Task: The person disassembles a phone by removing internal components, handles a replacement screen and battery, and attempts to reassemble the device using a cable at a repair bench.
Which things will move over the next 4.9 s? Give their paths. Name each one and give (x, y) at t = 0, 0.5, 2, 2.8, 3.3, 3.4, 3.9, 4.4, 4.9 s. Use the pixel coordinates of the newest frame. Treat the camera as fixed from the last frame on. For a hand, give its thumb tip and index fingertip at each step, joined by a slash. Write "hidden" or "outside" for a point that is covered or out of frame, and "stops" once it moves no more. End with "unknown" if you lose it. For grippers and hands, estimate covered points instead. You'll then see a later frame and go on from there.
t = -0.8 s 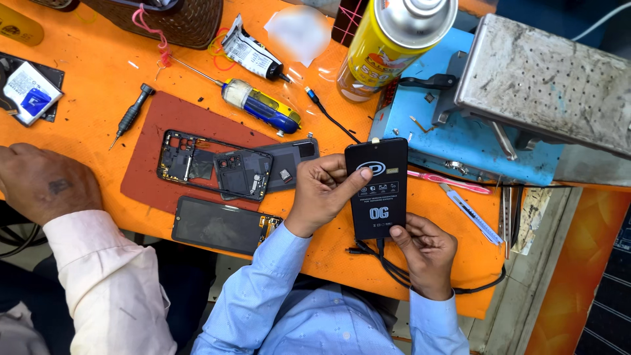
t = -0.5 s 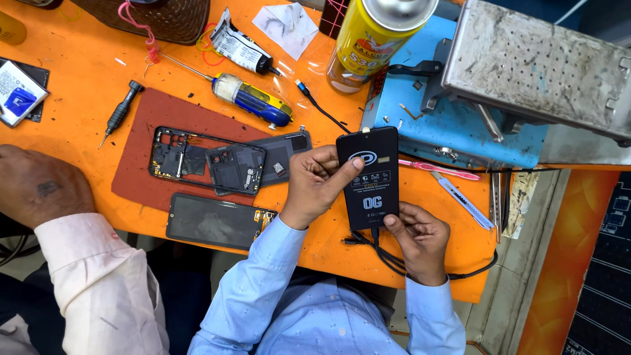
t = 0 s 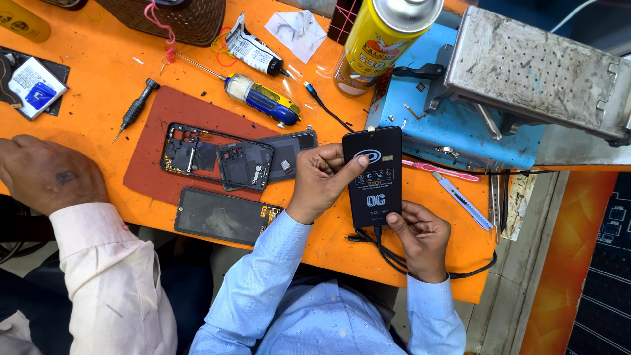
black phone screen with OG label: (374, 177) (373, 179) (363, 162) (387, 164) (387, 160) (389, 158) (370, 164) (371, 172) (376, 170)
left hand: (362, 159)/(366, 158) (362, 161)/(365, 161) (346, 142)/(349, 142) (366, 140)/(372, 151) (369, 138)/(371, 151) (372, 135)/(375, 149) (346, 142)/(352, 151) (351, 148)/(359, 153) (359, 148)/(361, 161)
right hand: (390, 216)/(392, 201) (391, 216)/(392, 200) (381, 193)/(382, 179) (403, 205)/(399, 192) (404, 201)/(402, 187) (406, 200)/(404, 187) (383, 202)/(386, 189) (384, 208)/(388, 195) (393, 207)/(393, 191)

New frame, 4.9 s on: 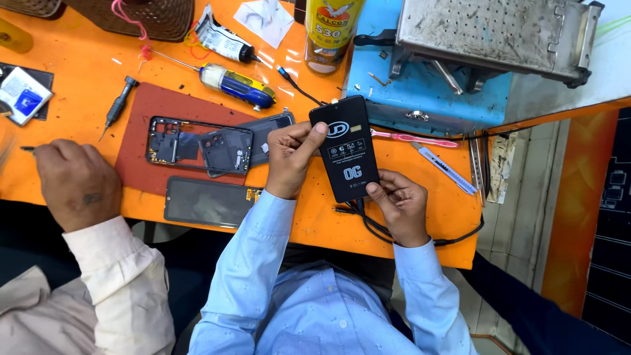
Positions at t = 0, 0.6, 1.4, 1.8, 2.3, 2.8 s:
black phone screen with OG label: (346, 149) (346, 152) (343, 155) (337, 159) (334, 170) (327, 165)
left hand: (322, 127)/(328, 141) (323, 128)/(329, 142) (336, 147)/(334, 131) (327, 135)/(328, 132) (339, 147)/(340, 140) (354, 176)/(346, 155)
right hand: (370, 186)/(369, 171) (370, 188)/(370, 174) (368, 189)/(367, 175) (365, 193)/(364, 179) (364, 202)/(365, 188) (362, 205)/(361, 192)

